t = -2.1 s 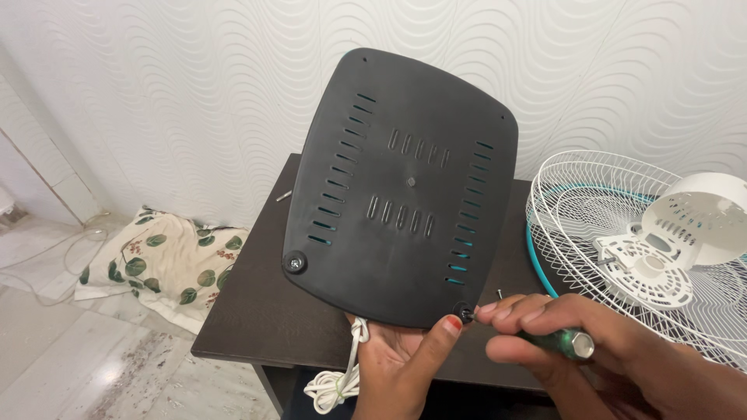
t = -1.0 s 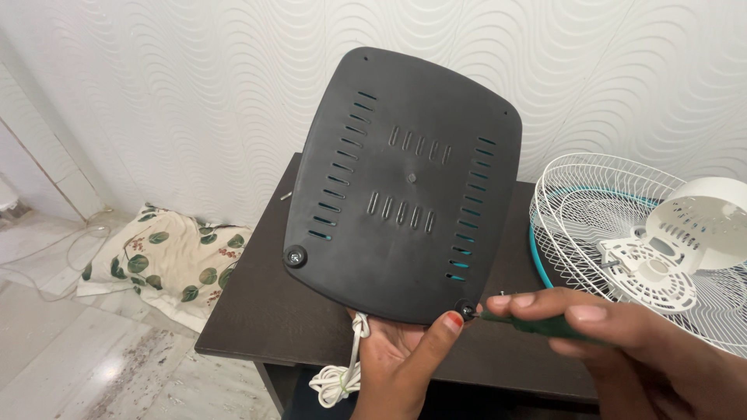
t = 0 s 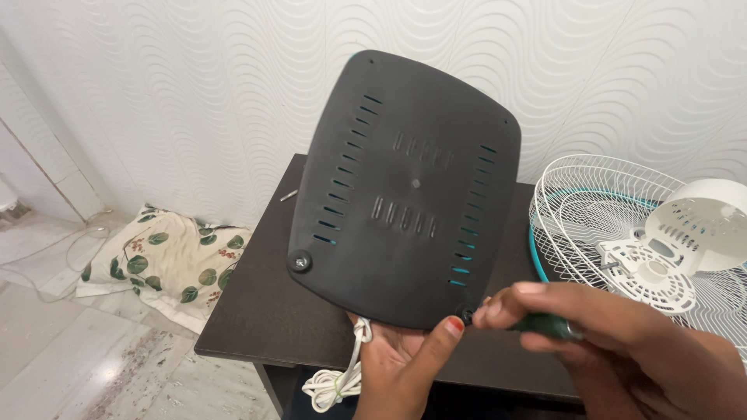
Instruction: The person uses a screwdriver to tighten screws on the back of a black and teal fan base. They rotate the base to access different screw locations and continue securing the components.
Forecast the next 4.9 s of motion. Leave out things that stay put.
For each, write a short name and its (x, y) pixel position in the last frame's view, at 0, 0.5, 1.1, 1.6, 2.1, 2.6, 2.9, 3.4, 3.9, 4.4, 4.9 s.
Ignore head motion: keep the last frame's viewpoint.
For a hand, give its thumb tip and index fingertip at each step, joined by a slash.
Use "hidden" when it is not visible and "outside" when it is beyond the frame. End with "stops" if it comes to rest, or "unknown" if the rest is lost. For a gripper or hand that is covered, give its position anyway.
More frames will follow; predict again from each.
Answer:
black and teal fan base: (411, 187) (424, 190) (424, 190) (420, 190) (417, 191) (425, 192) (421, 190) (426, 194) (419, 194) (423, 192) (417, 190)
green screwdriver: (535, 324) (548, 330) (567, 328) (542, 325) (545, 344) (544, 332) (526, 342) (544, 339) (551, 353) (549, 333) (554, 360)
left hand: (453, 324)/(396, 261) (460, 332)/(422, 277) (463, 330)/(418, 270) (459, 329)/(418, 269) (457, 321)/(424, 269) (458, 330)/(404, 263) (458, 325)/(420, 275) (460, 331)/(425, 274) (457, 326)/(411, 270) stops
right hand: (559, 333)/(530, 286) (579, 367)/(544, 314) (557, 329)/(570, 277) (589, 338)/(567, 315) (571, 385)/(548, 339) (561, 347)/(571, 305) (566, 389)/(528, 321) (567, 363)/(533, 339) (526, 376)/(536, 322) (571, 350)/(570, 305) (574, 388)/(554, 343)

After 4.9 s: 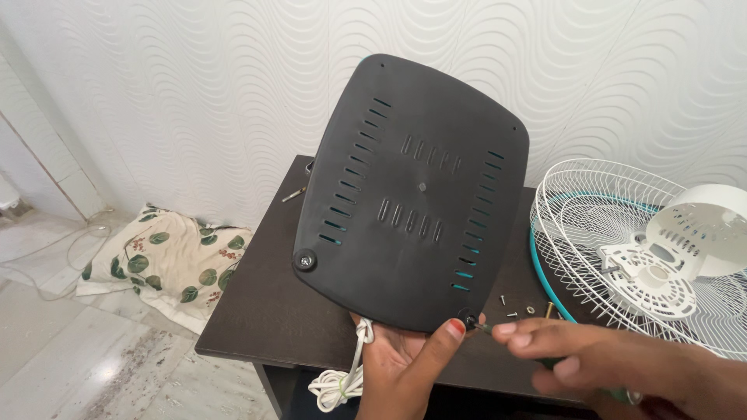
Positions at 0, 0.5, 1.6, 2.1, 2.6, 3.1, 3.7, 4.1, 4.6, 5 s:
green screwdriver: (553, 363) (556, 353) (564, 342) (542, 354) (550, 344) (563, 343) (592, 340) (577, 343) (559, 342) (555, 340)
left hand: (456, 323)/(416, 269) (459, 326)/(414, 265) (454, 332)/(418, 271) (449, 332)/(413, 277) (451, 329)/(420, 279) (452, 337)/(396, 268) (457, 327)/(417, 271) (448, 319)/(401, 270) (449, 331)/(403, 273) (453, 332)/(411, 271)
right hand: (573, 391)/(554, 346) (566, 388)/(552, 340) (568, 350)/(557, 297) (555, 373)/(543, 360) (546, 370)/(560, 333) (567, 378)/(576, 331) (592, 341)/(629, 307) (580, 373)/(593, 321) (559, 364)/(576, 301) (544, 354)/(566, 290)

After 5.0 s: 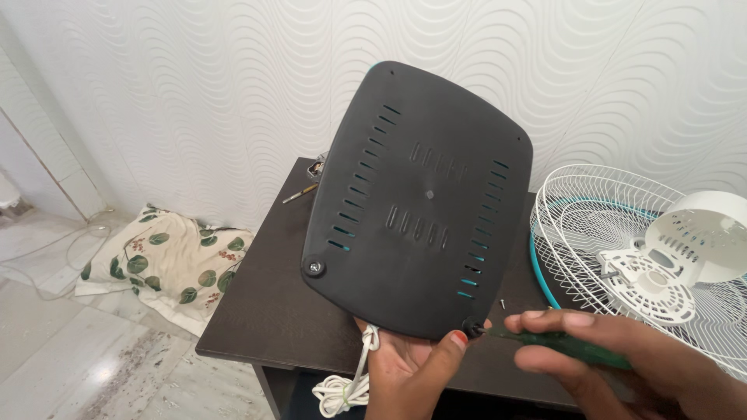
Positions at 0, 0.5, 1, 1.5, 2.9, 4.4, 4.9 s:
black and teal fan base: (424, 198) (422, 196) (420, 197) (419, 197) (418, 199) (441, 217) (423, 250)
green screwdriver: (558, 344) (551, 348) (552, 344) (548, 346) (550, 346) (400, 346) (395, 346)
left hand: (455, 335)/(413, 274) (453, 334)/(406, 273) (454, 336)/(427, 282) (453, 333)/(415, 278) (452, 333)/(436, 283) (443, 339)/(401, 281) (364, 333)/(338, 270)
right hand: (546, 358)/(569, 295) (572, 388)/(547, 317) (602, 363)/(547, 307) (567, 365)/(550, 376) (502, 351)/(515, 301) (346, 307)/(343, 274) (358, 317)/(350, 267)

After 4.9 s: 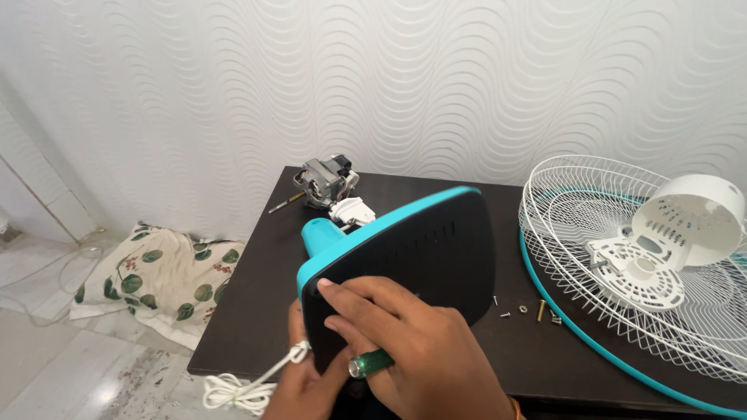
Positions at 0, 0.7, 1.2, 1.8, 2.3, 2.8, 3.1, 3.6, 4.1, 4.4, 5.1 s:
black and teal fan base: (403, 262) (409, 288) (406, 283) (416, 284) stops
green screwdriver: (373, 363) (469, 411) (571, 355) (541, 339) (571, 332) (564, 292) (560, 275) (558, 259) (547, 256) (548, 264) (568, 260)
small silver screw: (505, 315) (505, 315) (505, 315) (523, 331) (528, 299) (514, 255) (510, 242) stops
left hand: (354, 348)/(327, 285) (352, 311)/(324, 276) (329, 330)/(328, 319) (338, 356)/(335, 360) (497, 257)/(486, 190) (494, 248)/(482, 222) (491, 248)/(480, 221) (491, 247)/(481, 223) (491, 249)/(479, 220) (492, 250)/(484, 229) (495, 252)/(485, 233)
right hand: (337, 336)/(326, 287) (420, 383)/(417, 374) (534, 341)/(542, 336) (518, 331)/(528, 332) (525, 312)/(526, 300) (517, 269)/(515, 250) (513, 252)/(513, 240) (504, 246)/(509, 237) (505, 246)/(502, 238) (509, 249)/(506, 231) (508, 247)/(509, 238)

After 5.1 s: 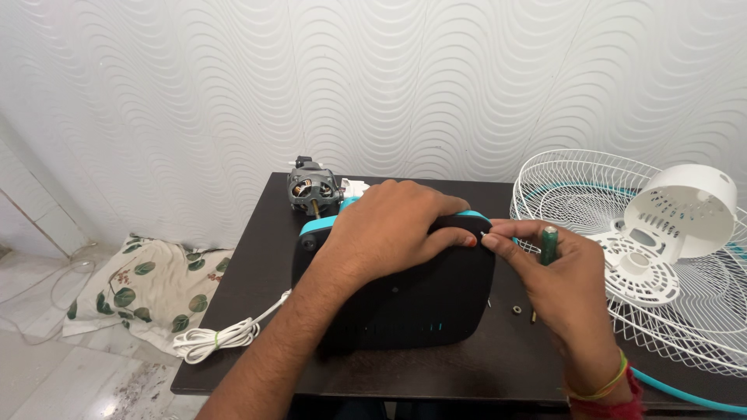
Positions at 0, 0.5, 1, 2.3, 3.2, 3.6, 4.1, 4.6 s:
green screwdriver: (549, 247) (546, 257) (573, 278) (552, 283) (533, 272) (537, 275) (527, 279) (563, 276)
left hand: (474, 243)/(464, 224) (471, 242)/(467, 223) (471, 248)/(481, 206) (479, 241)/(477, 217) stops
right hand: (489, 237)/(490, 228) (490, 245)/(495, 234) (533, 252)/(535, 252) (504, 250)/(507, 238) (493, 245)/(493, 229) (493, 246)/(497, 229) (492, 245)/(498, 229) (505, 258)/(542, 230)

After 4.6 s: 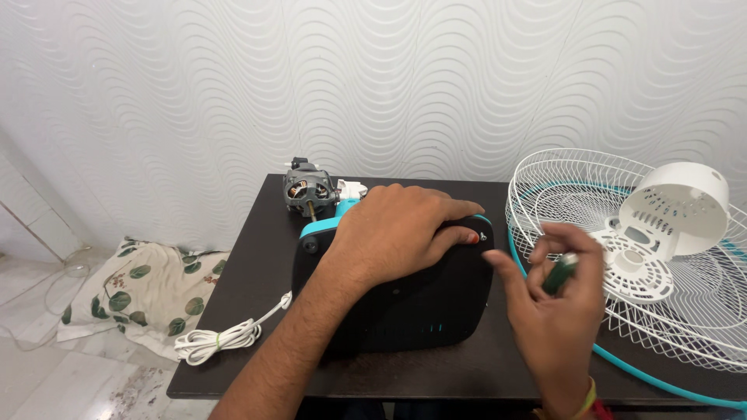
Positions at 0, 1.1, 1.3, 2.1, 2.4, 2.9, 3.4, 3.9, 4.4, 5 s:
green screwdriver: (559, 274) (539, 286) (537, 284) (536, 284) (535, 283) (536, 281) (538, 276) (547, 276) (548, 271) (541, 280)
left hand: (478, 240)/(475, 212) (485, 240)/(489, 227) (485, 240)/(489, 227) (484, 239)/(489, 225) (484, 238)/(489, 224) (483, 239)/(491, 224) (487, 248)/(492, 228) (493, 243)/(487, 227) (489, 241)/(493, 231) (488, 244)/(494, 215)
right hand: (502, 257)/(538, 229) (533, 294)/(553, 280) (530, 292)/(550, 277) (530, 288)/(545, 275) (528, 288)/(545, 275) (529, 284)/(549, 268) (526, 279)/(552, 262) (537, 279)/(575, 260) (570, 288)/(582, 258) (549, 300)/(586, 276)

